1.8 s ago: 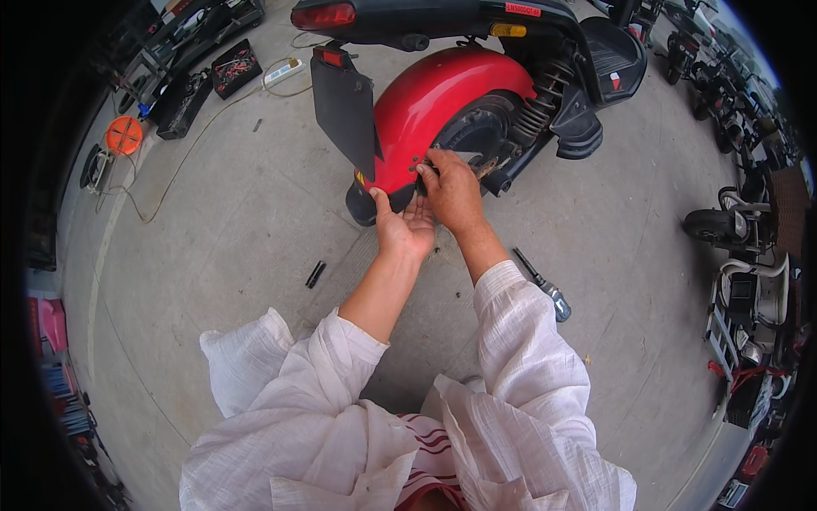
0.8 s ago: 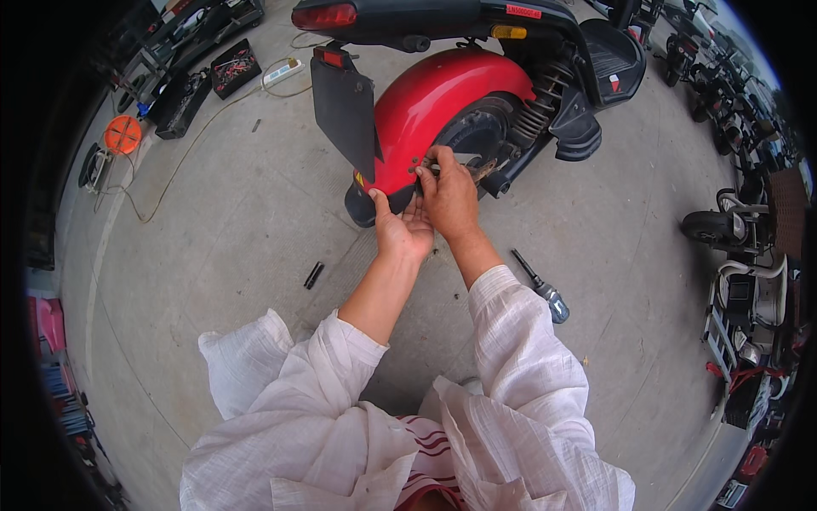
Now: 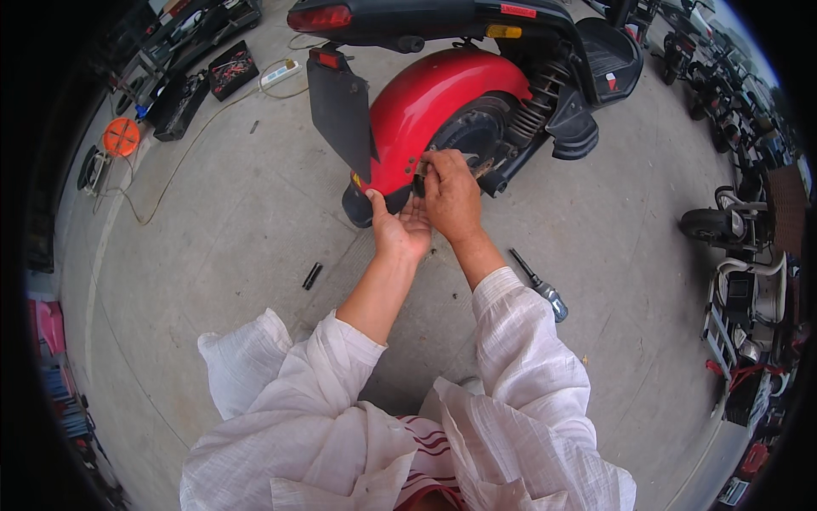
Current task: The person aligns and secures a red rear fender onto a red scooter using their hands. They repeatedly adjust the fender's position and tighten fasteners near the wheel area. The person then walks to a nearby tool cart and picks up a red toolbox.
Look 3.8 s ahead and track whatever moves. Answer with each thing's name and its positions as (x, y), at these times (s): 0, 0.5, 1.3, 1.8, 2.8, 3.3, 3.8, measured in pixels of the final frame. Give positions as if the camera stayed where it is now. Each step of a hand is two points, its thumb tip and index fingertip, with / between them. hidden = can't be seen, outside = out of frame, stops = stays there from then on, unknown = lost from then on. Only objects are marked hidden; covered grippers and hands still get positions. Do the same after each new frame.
left hand: (367, 190)/(403, 185) (366, 190)/(405, 183) (366, 192)/(417, 179) stops
right hand: (435, 168)/(429, 157) (431, 170)/(428, 157) (401, 166)/(426, 167) stops

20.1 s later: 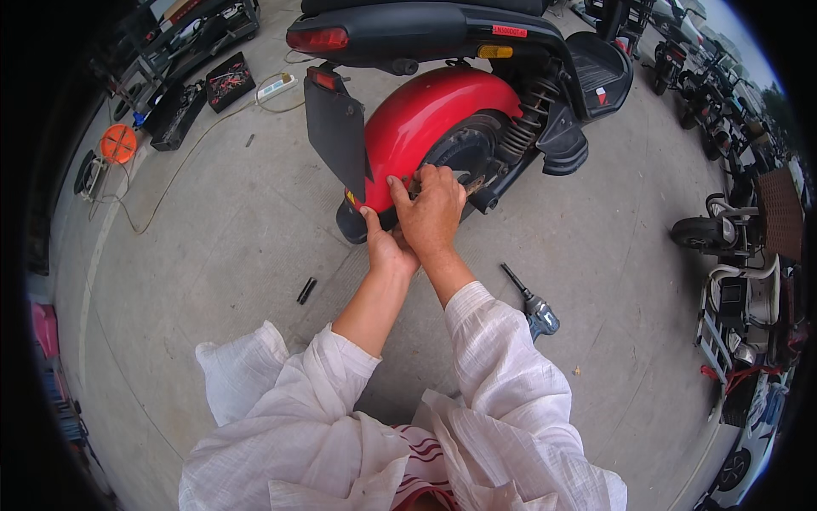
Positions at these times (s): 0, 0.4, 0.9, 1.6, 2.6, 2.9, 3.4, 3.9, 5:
red rear fender: (410, 118) (405, 116) (417, 94) (431, 79) (414, 93) (418, 107) (404, 117) stops
left hand: (360, 209)/(409, 196) (356, 208)/(402, 193) (339, 189)/(365, 185) (332, 178)/(359, 183) (335, 191)/(362, 193) (354, 199)/(400, 201) (358, 208)/(401, 202) stops
right hand: (395, 182)/(417, 184) (391, 181)/(413, 182) (380, 179)/(404, 172) (369, 172)/(391, 160) (397, 181)/(402, 175) (421, 184)/(419, 174) (425, 192)/(419, 177) stops

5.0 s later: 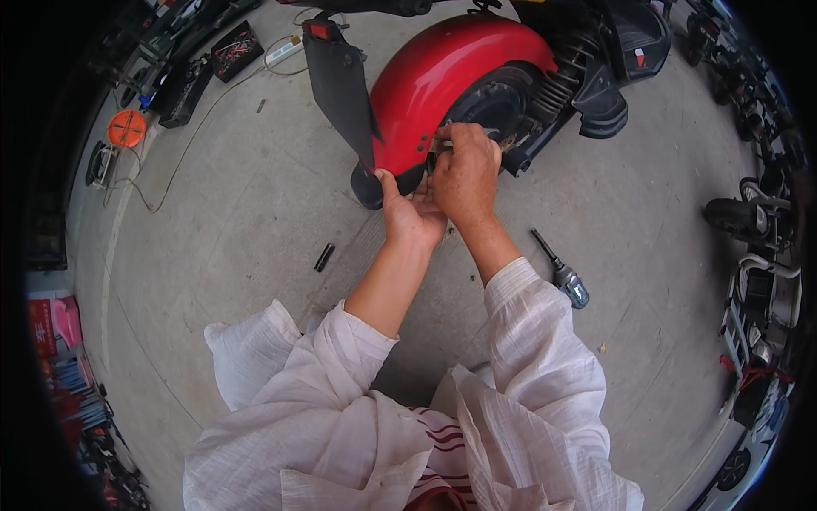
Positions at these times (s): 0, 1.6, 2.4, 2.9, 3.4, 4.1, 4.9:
red rear fender: (423, 72) (422, 74) (421, 73) (419, 72) (426, 71) (446, 93) (448, 101)
left hand: (375, 171)/(424, 161) (374, 170)/(421, 162) (375, 166)/(420, 163) (373, 166)/(419, 165) (378, 166)/(425, 164) (403, 168)/(434, 161) (399, 167)/(432, 162)

